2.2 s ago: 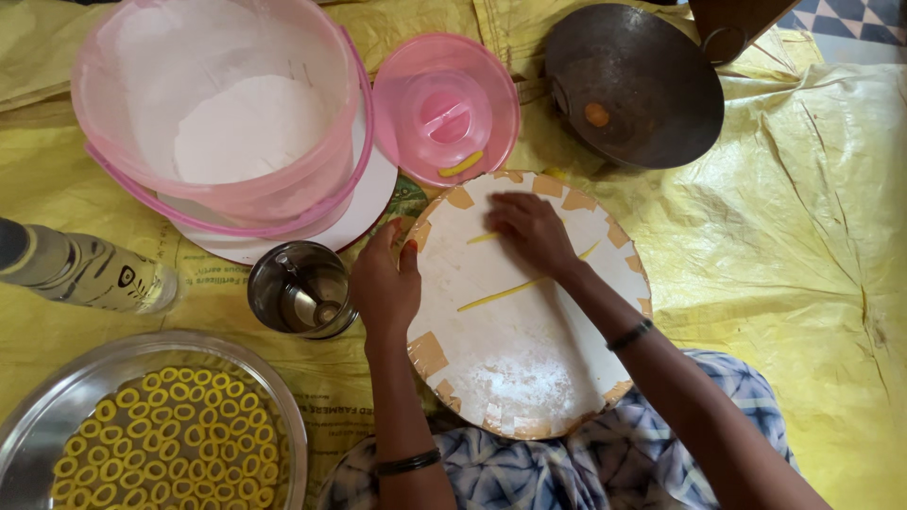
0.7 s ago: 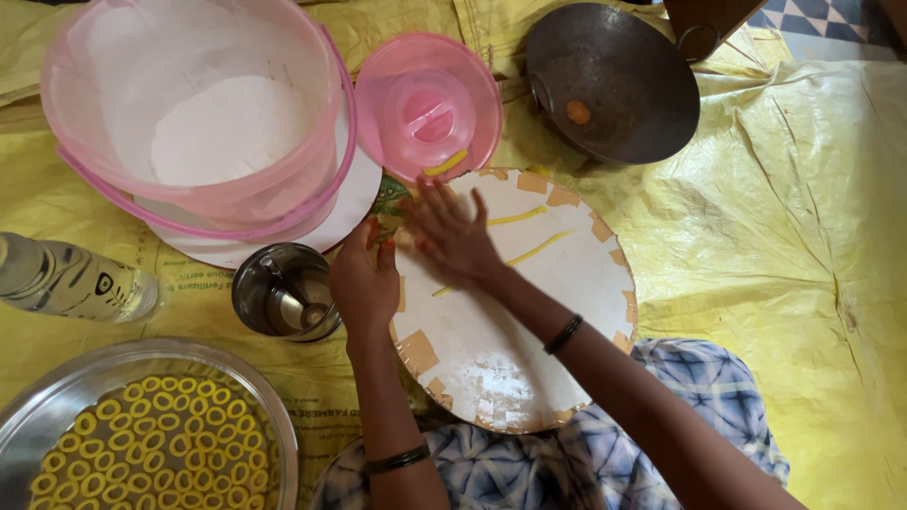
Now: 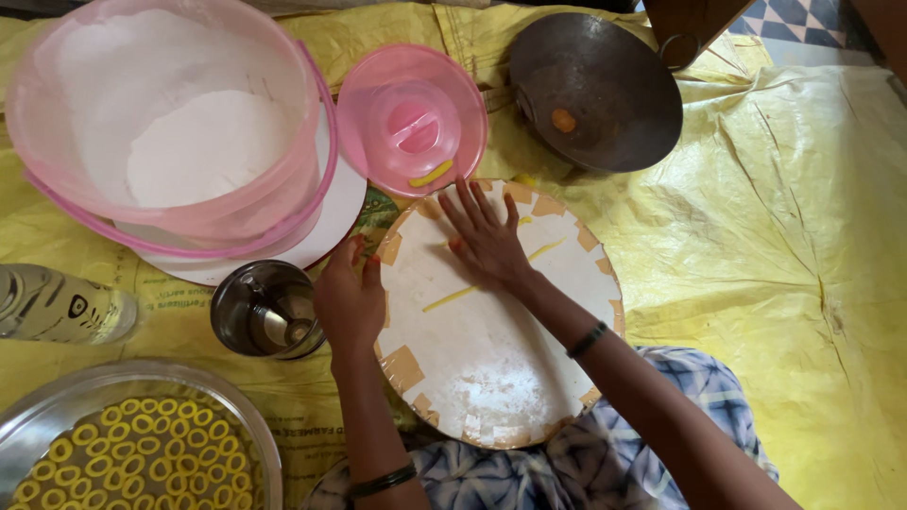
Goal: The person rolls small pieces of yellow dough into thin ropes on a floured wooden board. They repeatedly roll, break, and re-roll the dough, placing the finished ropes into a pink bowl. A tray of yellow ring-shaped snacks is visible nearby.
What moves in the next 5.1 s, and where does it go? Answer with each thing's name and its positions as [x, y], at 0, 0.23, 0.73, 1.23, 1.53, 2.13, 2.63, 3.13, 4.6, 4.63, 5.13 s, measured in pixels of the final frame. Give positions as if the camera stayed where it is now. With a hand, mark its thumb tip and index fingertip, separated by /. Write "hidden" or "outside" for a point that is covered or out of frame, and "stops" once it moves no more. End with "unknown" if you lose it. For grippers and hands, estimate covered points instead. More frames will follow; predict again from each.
long thin yellow dough rope: [495, 279] [495, 280] [503, 280] [497, 271] [498, 276] [501, 280] [519, 301] [498, 291] [509, 289] [511, 294] [502, 279]
right hand: [450, 241]/[447, 196] [466, 235]/[463, 189] [480, 232]/[480, 189] [495, 213]/[504, 174] [490, 232]/[490, 189] [474, 235]/[474, 192] [453, 317]/[440, 271] [402, 309]/[393, 263] [530, 213]/[534, 175] [534, 219]/[538, 181] [559, 181]/[566, 146]

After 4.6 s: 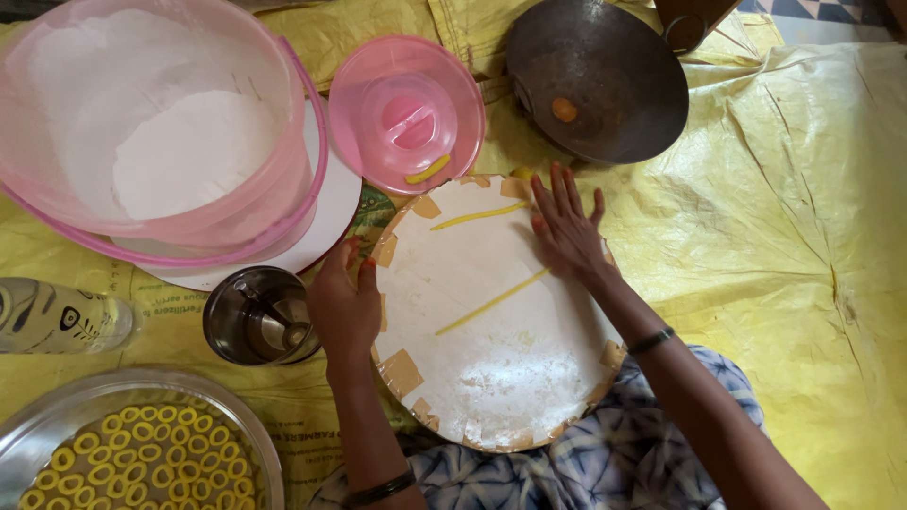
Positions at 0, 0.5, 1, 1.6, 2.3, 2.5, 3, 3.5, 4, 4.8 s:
long thin yellow dough rope: [510, 293] [501, 278] [497, 276] [501, 285] [512, 300] [509, 288] [511, 295] [512, 300] [496, 274] [501, 288]
right hand: [533, 216]/[536, 176] [558, 176]/[565, 139] [522, 193]/[522, 157] [528, 203]/[527, 166] [484, 267]/[477, 223] [446, 261]/[436, 217] [455, 282]/[443, 239] [442, 313]/[425, 267] [408, 275]/[393, 231] [489, 260]/[480, 218]

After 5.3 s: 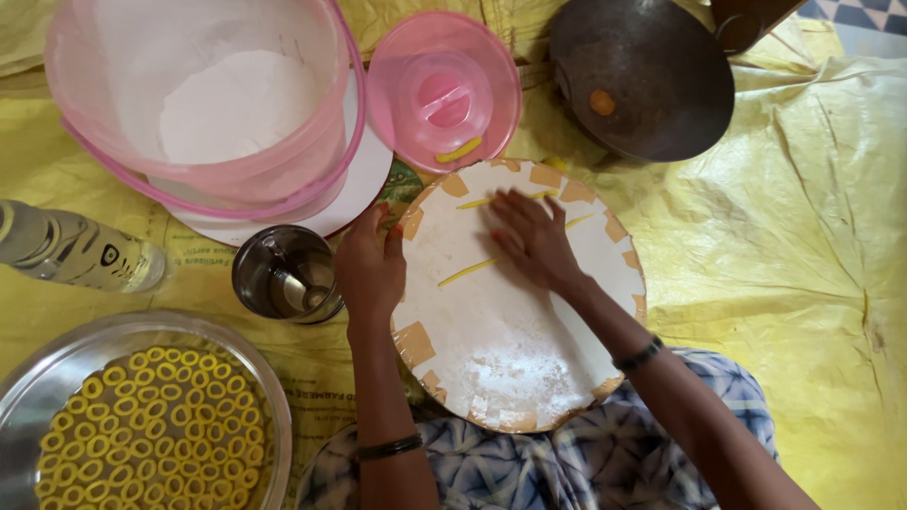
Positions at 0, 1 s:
long thin yellow dough rope: [513, 252] [531, 238]
left hand: [398, 226]/[386, 204] [468, 260]/[468, 251]
right hand: [497, 236]/[493, 200] [492, 259]/[488, 249]

